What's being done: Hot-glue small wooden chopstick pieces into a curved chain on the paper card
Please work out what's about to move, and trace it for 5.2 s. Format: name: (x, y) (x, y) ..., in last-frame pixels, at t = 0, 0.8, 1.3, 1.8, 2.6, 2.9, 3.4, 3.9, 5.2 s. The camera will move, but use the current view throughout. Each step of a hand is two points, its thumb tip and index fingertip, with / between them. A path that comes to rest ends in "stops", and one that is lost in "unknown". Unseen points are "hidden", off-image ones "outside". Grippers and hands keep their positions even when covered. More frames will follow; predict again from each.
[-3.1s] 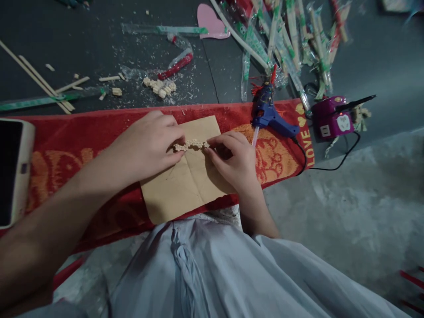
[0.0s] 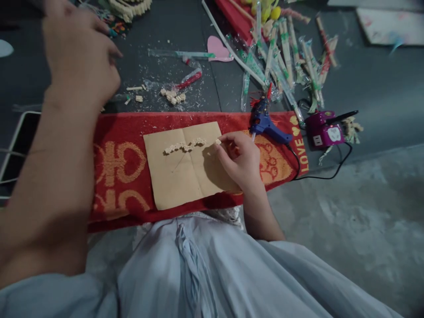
small wooden chopstick piece cluster: (218, 142) (210, 142) stops
left hand: (129, 83)/(118, 44) (197, 138)/(195, 136) (199, 141)/(194, 140) stops
right hand: (217, 146)/(217, 143) (210, 146)/(209, 144) (210, 147)/(207, 145) stops

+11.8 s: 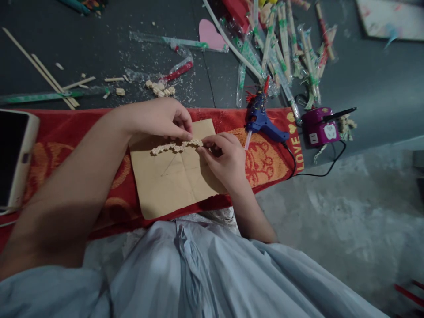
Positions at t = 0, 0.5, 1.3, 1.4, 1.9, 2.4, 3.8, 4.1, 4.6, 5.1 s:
curved chain of glued wooden pieces: (176, 147) (175, 147) (177, 146) (177, 147) (193, 143) (188, 142) (190, 143) (186, 149) (188, 157) (188, 157)
small wooden chopstick piece cluster: (200, 144) (200, 144) (200, 143) (200, 142) (200, 142) (203, 142) (207, 139) (211, 141) (208, 141) (202, 136)
left hand: (191, 140)/(187, 140) (192, 140)/(187, 141) (193, 136)/(186, 140) (193, 134)/(186, 139) (188, 136)/(191, 131) (192, 143)/(194, 140) (195, 141)/(201, 134) (203, 140)/(211, 133) (210, 149)/(208, 141) (206, 146)/(199, 134)
right hand: (198, 146)/(199, 146) (198, 146)/(199, 146) (200, 147)/(199, 145) (199, 147)/(199, 144) (199, 146)/(199, 144) (202, 145)/(200, 144) (202, 141)/(203, 140) (210, 147)/(203, 140) (231, 138)/(217, 139) (258, 135)/(270, 116)

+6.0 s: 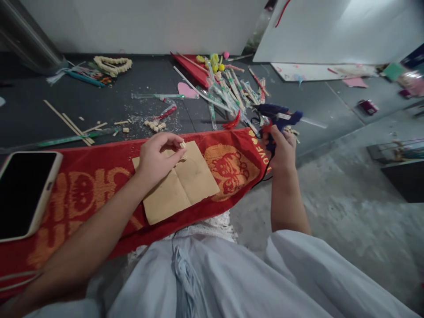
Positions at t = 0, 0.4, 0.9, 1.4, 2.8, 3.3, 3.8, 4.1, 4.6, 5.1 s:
blue hot glue gun: (278, 118) (285, 126) (232, 150) (224, 156) (226, 155) (225, 154) (228, 155) (226, 155) (237, 153) (235, 145)
left hand: (182, 149)/(181, 145) (182, 149)/(182, 144) (184, 150)/(183, 145) (185, 151)/(184, 147) (185, 150)/(186, 146) (187, 151)/(187, 146) (185, 150)/(185, 146) (185, 150)/(186, 146) (186, 151)/(185, 146) (192, 152)/(187, 148)
right hand: (271, 124)/(266, 133) (277, 129)/(269, 138) (233, 157)/(228, 169) (222, 165)/(219, 177) (222, 165)/(221, 179) (222, 166)/(219, 179) (225, 166)/(221, 178) (223, 165)/(222, 178) (232, 165)/(229, 173) (238, 155)/(239, 145)

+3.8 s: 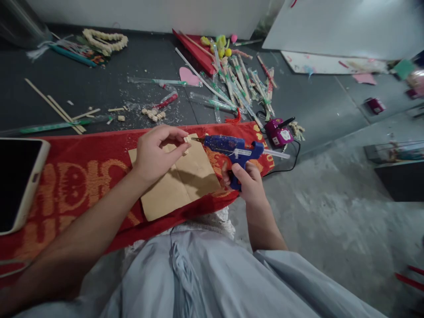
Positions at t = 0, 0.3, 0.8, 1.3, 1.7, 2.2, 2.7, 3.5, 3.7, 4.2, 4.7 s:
small wooden chopstick piece cluster: (187, 139) (187, 140) (187, 139) (189, 141) (196, 149) (202, 157) (204, 151) (192, 152) stops
blue hot glue gun: (234, 150) (231, 150) (243, 149) (238, 140) (231, 138) stops
left hand: (187, 143)/(187, 138) (187, 143)/(188, 139) (188, 144)/(187, 139) (194, 145)/(189, 140) (202, 154)/(195, 147) (205, 163)/(196, 157) (184, 147)/(195, 136) (185, 152)/(188, 152) stops
right hand: (231, 163)/(224, 174) (229, 162)/(225, 174) (238, 161)/(232, 170) (241, 151)/(243, 139) (210, 143)/(201, 146) (205, 160)/(199, 157) (200, 153)/(201, 153) (192, 152)/(192, 154) stops

